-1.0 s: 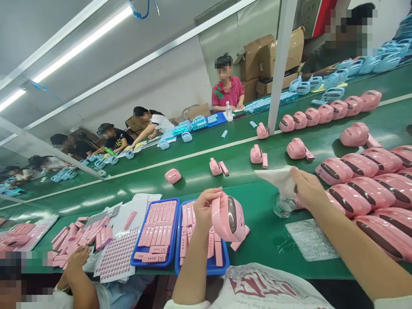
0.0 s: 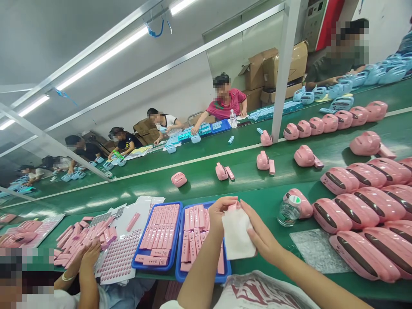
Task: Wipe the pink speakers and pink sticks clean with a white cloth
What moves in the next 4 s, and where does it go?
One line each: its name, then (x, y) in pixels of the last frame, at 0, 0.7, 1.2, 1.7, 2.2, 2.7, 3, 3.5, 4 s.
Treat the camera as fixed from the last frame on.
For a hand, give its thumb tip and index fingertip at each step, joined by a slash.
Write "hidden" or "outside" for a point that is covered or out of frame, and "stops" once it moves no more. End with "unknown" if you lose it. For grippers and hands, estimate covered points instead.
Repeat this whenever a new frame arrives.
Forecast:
pink speaker: (236, 225) (242, 233) (241, 233) (238, 226) (240, 227) (245, 231) (246, 227) (246, 228) (241, 209)
white cloth: (238, 233) (256, 220) (250, 216) (252, 212) (245, 221) (273, 219) (245, 220) (262, 208) (262, 212)
left hand: (241, 209)/(236, 204) (254, 212)/(251, 204) (230, 225)/(225, 215) (244, 239)/(226, 214) (244, 245)/(230, 216) (244, 250)/(235, 214) (243, 243)/(240, 215) (248, 245)/(235, 213) (227, 208)/(234, 207)
right hand: (245, 234)/(241, 208) (254, 221)/(241, 225) (251, 217)/(238, 223) (256, 218)/(274, 200) (253, 239)/(243, 224) (277, 206)/(270, 204) (257, 230)/(244, 221) (262, 198)/(252, 202) (257, 232)/(263, 205)

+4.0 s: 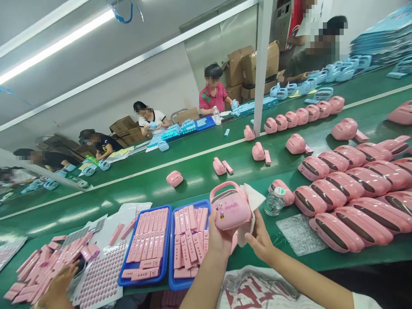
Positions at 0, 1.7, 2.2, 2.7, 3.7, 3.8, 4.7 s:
pink speaker: (230, 208) (216, 202) (195, 171) (194, 171) (203, 171) stops
pink speaker: (174, 179) (174, 179) (174, 179) (174, 179) (187, 197) (190, 204) hidden
white cloth: (251, 209) (232, 256) (274, 246) (259, 239) (237, 203) (232, 201) (255, 209)
pink stick: hidden (234, 241) (234, 241) (245, 218) (211, 176) stops
left hand: (217, 210)/(223, 207) (213, 204)/(211, 203) (201, 179)/(196, 177) (199, 181)/(194, 176) (179, 189)/(178, 187) (185, 191)/(182, 191) unknown
right hand: (248, 230)/(252, 202) (240, 246)/(230, 247) (253, 241)/(236, 232) (256, 229)/(257, 228) (238, 197)/(235, 197) (232, 194)/(230, 195) (256, 216)/(239, 209)

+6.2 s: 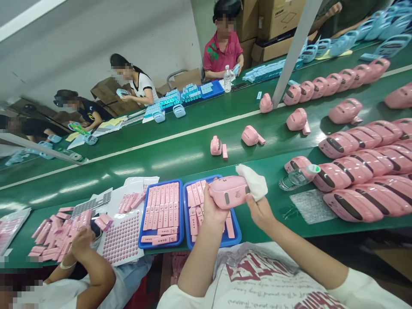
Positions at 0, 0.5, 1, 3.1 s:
pink speaker: (229, 191) (249, 181) (268, 192) (193, 150)
white cloth: (254, 181) (280, 171) (299, 174) (273, 208)
left hand: (208, 182)/(217, 179) (233, 168)/(243, 165) (267, 171)/(265, 169) (199, 157)/(193, 152)
right hand: (247, 193)/(239, 183) (278, 186)/(261, 180) (300, 175)/(271, 173) (270, 202)/(269, 208)

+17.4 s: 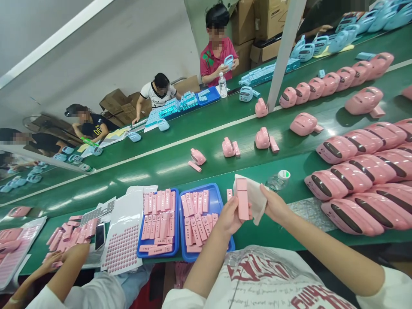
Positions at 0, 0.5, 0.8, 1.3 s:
white cloth: (255, 197) (234, 210) (235, 202) (262, 218)
pink stick: (243, 198) (239, 191) (237, 186) (243, 202)
right hand: (257, 183)/(245, 188) (240, 219)/(228, 206) (244, 222)/(232, 206) (265, 199)/(257, 199)

